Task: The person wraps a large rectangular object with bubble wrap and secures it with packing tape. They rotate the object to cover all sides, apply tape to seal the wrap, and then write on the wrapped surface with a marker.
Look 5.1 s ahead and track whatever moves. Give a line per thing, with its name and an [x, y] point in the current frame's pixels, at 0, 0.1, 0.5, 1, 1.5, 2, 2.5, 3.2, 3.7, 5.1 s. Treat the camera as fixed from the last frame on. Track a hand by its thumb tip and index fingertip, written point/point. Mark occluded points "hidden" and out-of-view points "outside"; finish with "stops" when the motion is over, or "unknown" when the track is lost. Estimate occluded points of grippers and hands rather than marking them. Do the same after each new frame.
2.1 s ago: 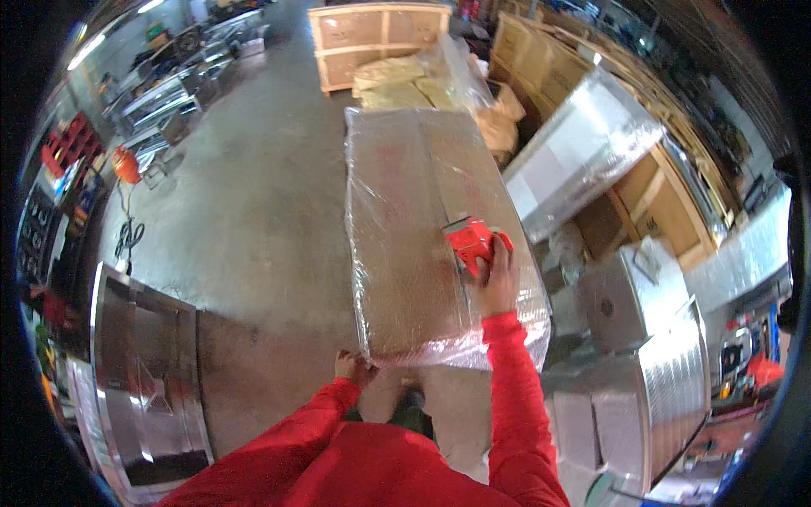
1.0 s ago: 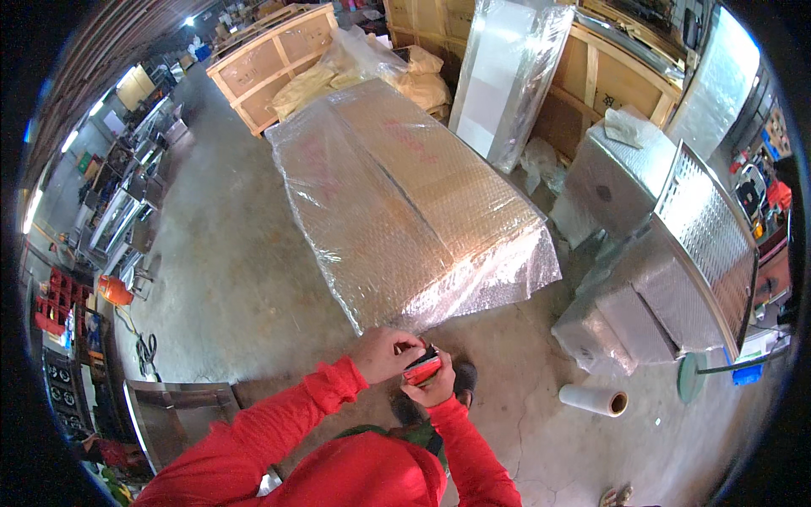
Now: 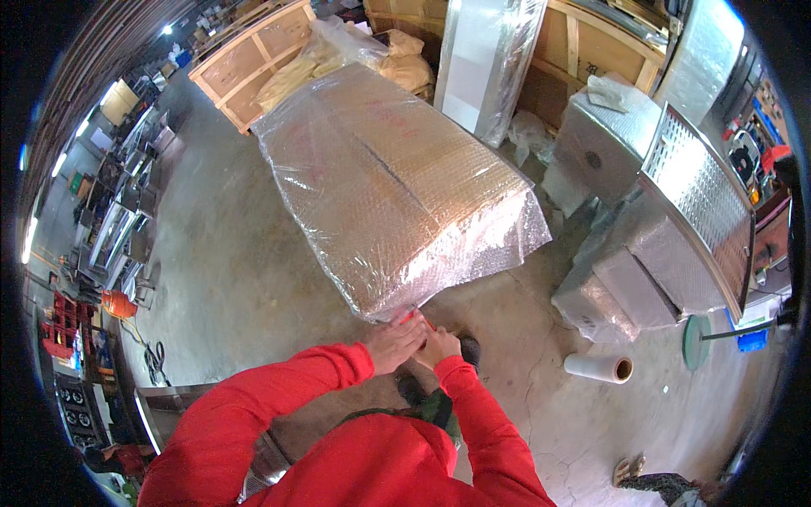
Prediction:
bubble-wrapped cardboard box: [388, 193] [388, 193] [398, 193] [420, 141] [416, 142] [440, 126] [422, 152] [406, 169] [401, 179] [397, 167]
red packing tape dispenser: [416, 332] [413, 331] [446, 367] [713, 184] [705, 169] stops
left hand: [406, 345]/[422, 327] [391, 328]/[403, 309] [378, 331]/[385, 317] [521, 289]/[515, 287] [473, 264]/[474, 268] [491, 277]/[485, 282] [521, 272]/[503, 261] [487, 282]/[469, 277] [520, 268]/[511, 264] [499, 255]/[503, 255]
right hand: [412, 350]/[418, 313] [411, 350]/[414, 311] [438, 386]/[449, 353] [706, 210]/[721, 190] [661, 190]/[669, 170] [498, 266]/[494, 262] [499, 271]/[497, 275] [501, 271]/[511, 272] [508, 240]/[498, 241] [529, 243]/[530, 242]

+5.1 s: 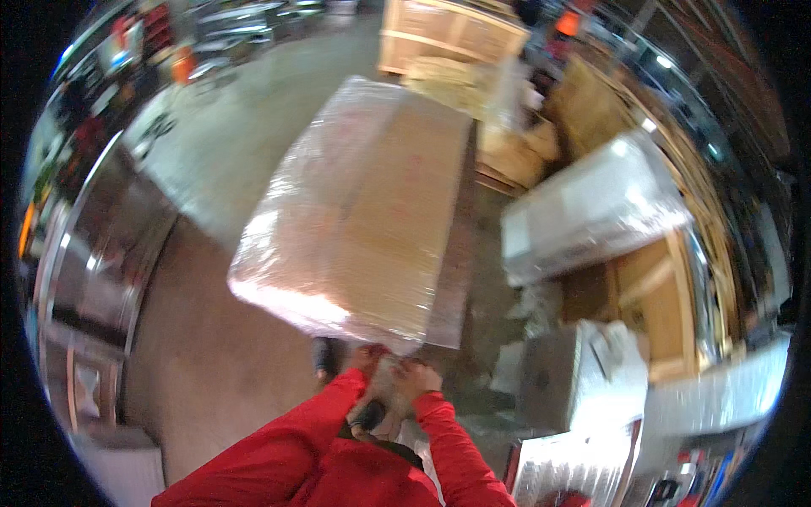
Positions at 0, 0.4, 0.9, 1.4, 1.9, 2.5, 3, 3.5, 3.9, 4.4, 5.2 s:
bubble-wrapped cardboard box: [361, 215] [341, 210] [346, 209] [346, 208] [380, 215] [380, 215] [380, 215] [380, 215] [380, 215] [380, 215] [372, 202]
red packing tape dispenser: [565, 499] [585, 497] [567, 501] [375, 375] [367, 373] [366, 365] [369, 357] [373, 376] [377, 364] [375, 364] [374, 425]
left hand: [382, 349]/[386, 352] [356, 324]/[356, 332] [372, 342]/[370, 344] [365, 355]/[362, 351] [360, 359]/[360, 344] [383, 344]/[379, 339] [386, 325]/[382, 321] [386, 322]/[394, 310] [341, 352]/[369, 348] [343, 338]/[375, 340] [334, 339]/[345, 332]
right hand: [396, 369]/[402, 369] [570, 476]/[577, 483] outside [349, 381]/[386, 376] [339, 374]/[372, 371] [339, 370]/[396, 367] [341, 369]/[383, 360] [352, 393]/[382, 375] [354, 378]/[386, 358] [358, 378]/[386, 357] [353, 423]/[370, 430]

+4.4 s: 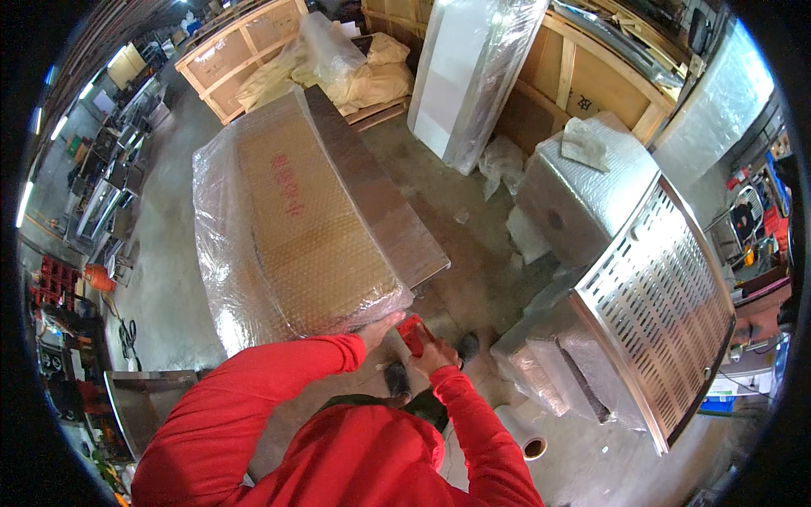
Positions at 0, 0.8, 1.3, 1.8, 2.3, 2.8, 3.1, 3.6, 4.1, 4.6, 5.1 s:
bubble-wrapped cardboard box: [289, 226] [295, 213] [285, 220] [291, 254] stops
red packing tape dispenser: [414, 336] [458, 385] [398, 436] [362, 439] [360, 406] [357, 390] [336, 377] [344, 380] [271, 389] [237, 388] [218, 365]
left hand: [378, 336]/[402, 316] [372, 343]/[378, 329] [370, 368]/[374, 353] [393, 391]/[377, 377] [403, 369]/[386, 368] [428, 334]/[420, 330] [390, 277]/[397, 264] [285, 370]/[299, 352] [287, 358]/[299, 345] [306, 366]/[319, 360] [230, 352]/[244, 349]
right hand: [414, 358]/[422, 323] [442, 397]/[463, 392] [381, 441]/[413, 434] [342, 442]/[383, 444] [342, 418]/[386, 412] [357, 403]/[380, 390] [341, 384]/[351, 364] [357, 388]/[357, 371] [272, 397]/[291, 380] [236, 398]/[255, 387] [214, 369]/[234, 361]

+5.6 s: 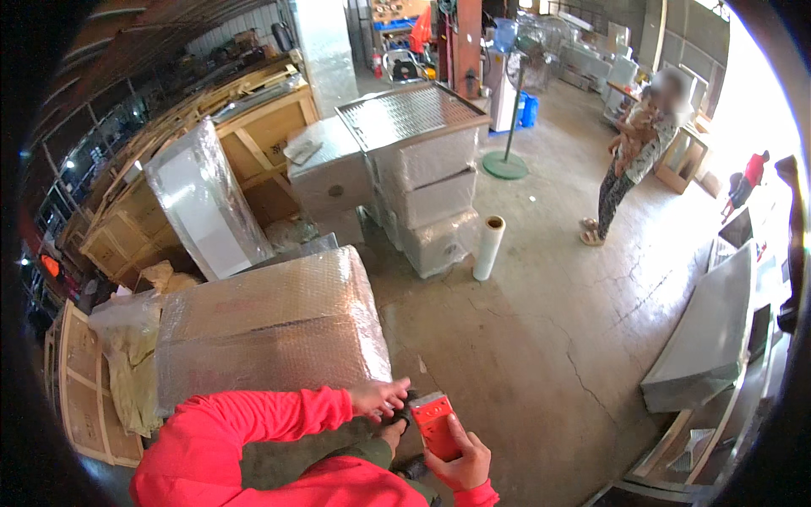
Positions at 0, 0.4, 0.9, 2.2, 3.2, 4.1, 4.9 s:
bubble-wrapped cardboard box: [272, 336] [272, 336] [272, 336] [272, 336] [272, 336] [290, 345] [228, 349]
red packing tape dispenser: [436, 427] [419, 333] [416, 269] [401, 471] hidden [352, 321] [248, 216]
left hand: [406, 387]/[402, 407] [408, 332]/[411, 348] [412, 280]/[406, 286] [379, 360]/[383, 341] [271, 424]/[278, 420] [192, 298]/[194, 309] [170, 441]/[178, 458]
right hand: [425, 449]/[450, 415] [414, 395]/[430, 354] [414, 331]/[431, 301] [404, 471]/[399, 449] [391, 464]/[393, 450] [413, 323]/[441, 306] [270, 215]/[267, 220]

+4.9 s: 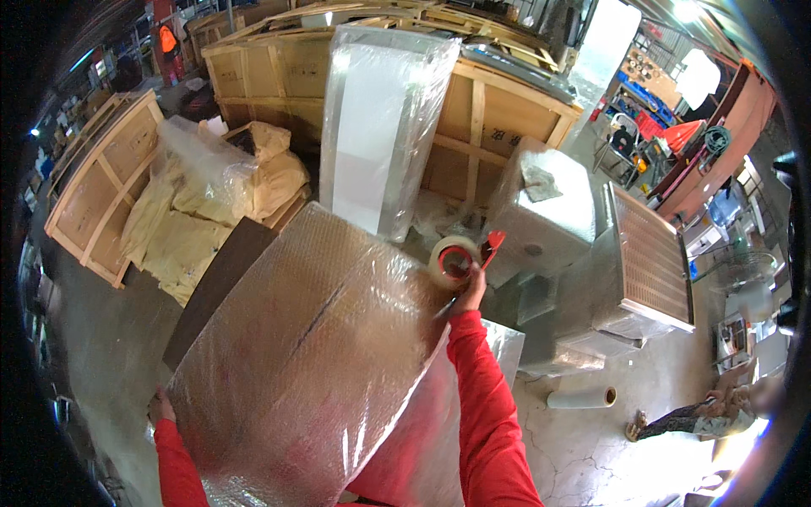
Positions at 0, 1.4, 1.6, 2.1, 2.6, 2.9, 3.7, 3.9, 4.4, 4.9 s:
bubble-wrapped cardboard box: [304, 355] [337, 393] [341, 395] [342, 393] [340, 410] [329, 430] [326, 436] [325, 439] [331, 438] [327, 427]
red packing tape dispenser: [463, 260] [426, 490] stops
left hand: [161, 384]/[158, 393] [232, 460]/[229, 454] [236, 471]/[234, 460] [232, 470]/[235, 463] [224, 477]/[228, 469] [219, 481]/[227, 477] [221, 482]/[222, 472] [217, 480]/[218, 467] [206, 470]/[206, 468] [213, 464]/[210, 457]
right hand: [481, 267]/[469, 263] outside outside outside outside/[239, 505] [221, 503]/[211, 496] [208, 498]/[209, 496] [208, 497]/[210, 496] [226, 477]/[228, 476] [220, 463]/[229, 462]

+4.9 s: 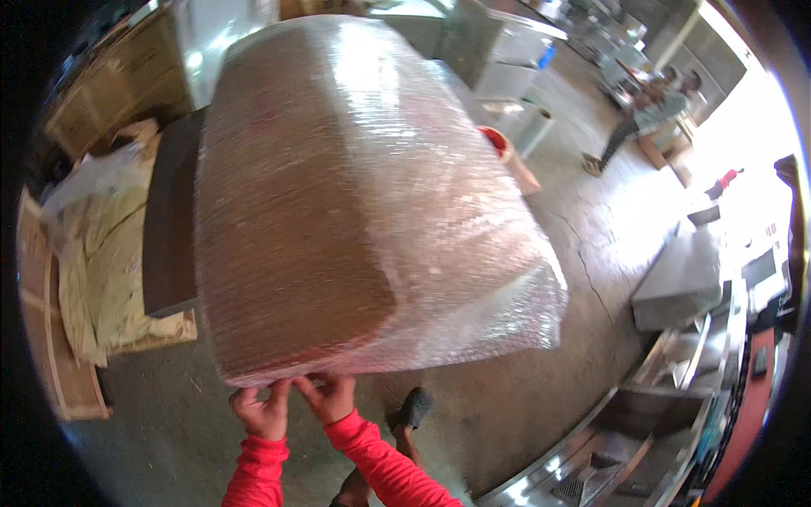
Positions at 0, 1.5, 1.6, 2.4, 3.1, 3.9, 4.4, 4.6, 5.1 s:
bubble-wrapped cardboard box: [361, 215] [337, 190] [335, 191] [352, 181] stops
red packing tape dispenser: [495, 143] [495, 143] [495, 143] [624, 310] [327, 501] [313, 439] [314, 444] [312, 451] [319, 434]
left hand: [288, 378]/[277, 375] [237, 373]/[225, 353] [235, 378]/[224, 358] [199, 327]/[215, 335] [276, 380]/[271, 378] [277, 354]/[242, 328] [324, 391]/[311, 372] [318, 393]/[309, 372] [300, 396]/[296, 365]
right hand: [296, 380]/[304, 372] [516, 192]/[523, 177] [501, 174]/[509, 157] [601, 339]/[626, 306] outside/[345, 488] [310, 460]/[326, 422] [309, 465]/[329, 429] [302, 468]/[329, 438] [308, 457]/[329, 435]

